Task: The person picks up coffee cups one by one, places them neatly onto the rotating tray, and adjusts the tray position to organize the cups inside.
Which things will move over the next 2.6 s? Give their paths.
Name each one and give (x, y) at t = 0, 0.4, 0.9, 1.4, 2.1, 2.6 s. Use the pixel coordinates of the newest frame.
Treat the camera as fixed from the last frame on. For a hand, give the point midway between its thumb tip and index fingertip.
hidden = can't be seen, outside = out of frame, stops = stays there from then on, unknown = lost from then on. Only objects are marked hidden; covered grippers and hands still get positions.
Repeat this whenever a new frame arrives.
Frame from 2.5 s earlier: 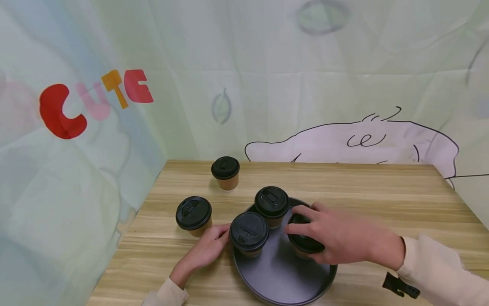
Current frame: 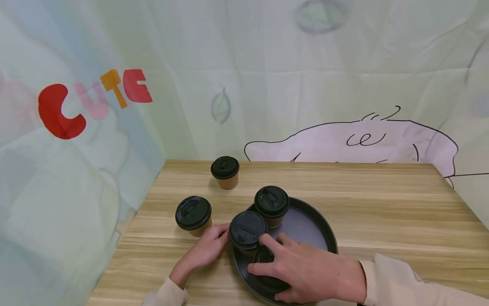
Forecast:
right hand: (251, 284) (250, 284) (249, 281) (264, 241) (300, 194) (291, 202)

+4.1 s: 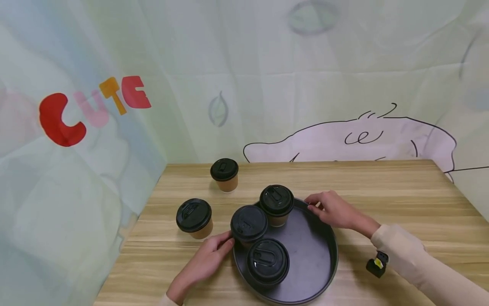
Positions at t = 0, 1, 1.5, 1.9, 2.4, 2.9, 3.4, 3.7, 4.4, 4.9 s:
brown coffee cup with black lid: (268, 264) (257, 254) (254, 247) (253, 243) stops
brown coffee cup with black lid: (277, 205) (290, 206) (297, 208) (300, 210) (303, 211) (305, 213) (302, 216) stops
brown coffee cup with black lid: (249, 226) (256, 215) (261, 210) (264, 208) (266, 207) stops
right hand: (296, 205) (310, 219) (315, 228) (317, 234) (319, 239) (319, 242) (322, 218) (323, 188) (263, 169) (202, 191)

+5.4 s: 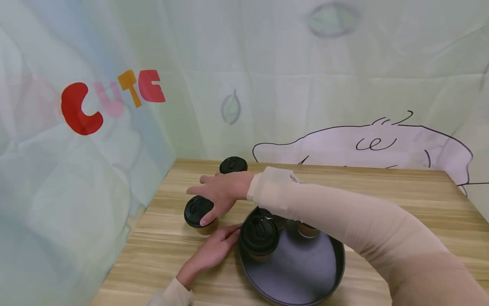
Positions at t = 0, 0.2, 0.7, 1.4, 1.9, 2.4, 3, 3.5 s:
brown coffee cup with black lid: (202, 214) (202, 214) (202, 214) (202, 215) (202, 211) (209, 201) (229, 184) hidden
right hand: (186, 206) (184, 208) (182, 218) (187, 221) (186, 215) (193, 205) (212, 188) unknown

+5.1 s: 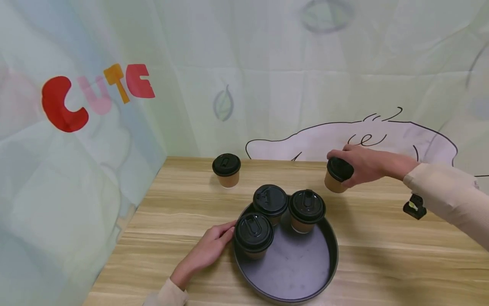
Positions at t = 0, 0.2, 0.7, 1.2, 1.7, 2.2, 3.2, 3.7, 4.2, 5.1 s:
brown coffee cup with black lid: (338, 174) (346, 183) (361, 210) (365, 232) (336, 244) (305, 249) (292, 255) stops
right hand: (324, 174) (331, 181) (344, 207) (346, 229) (318, 246) (286, 254) (273, 263) (273, 266) unknown

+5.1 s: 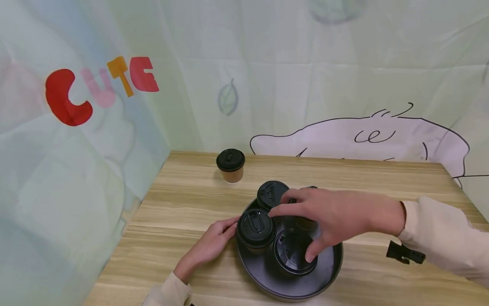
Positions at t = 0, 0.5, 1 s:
right hand: (276, 236) (263, 183) (253, 161)

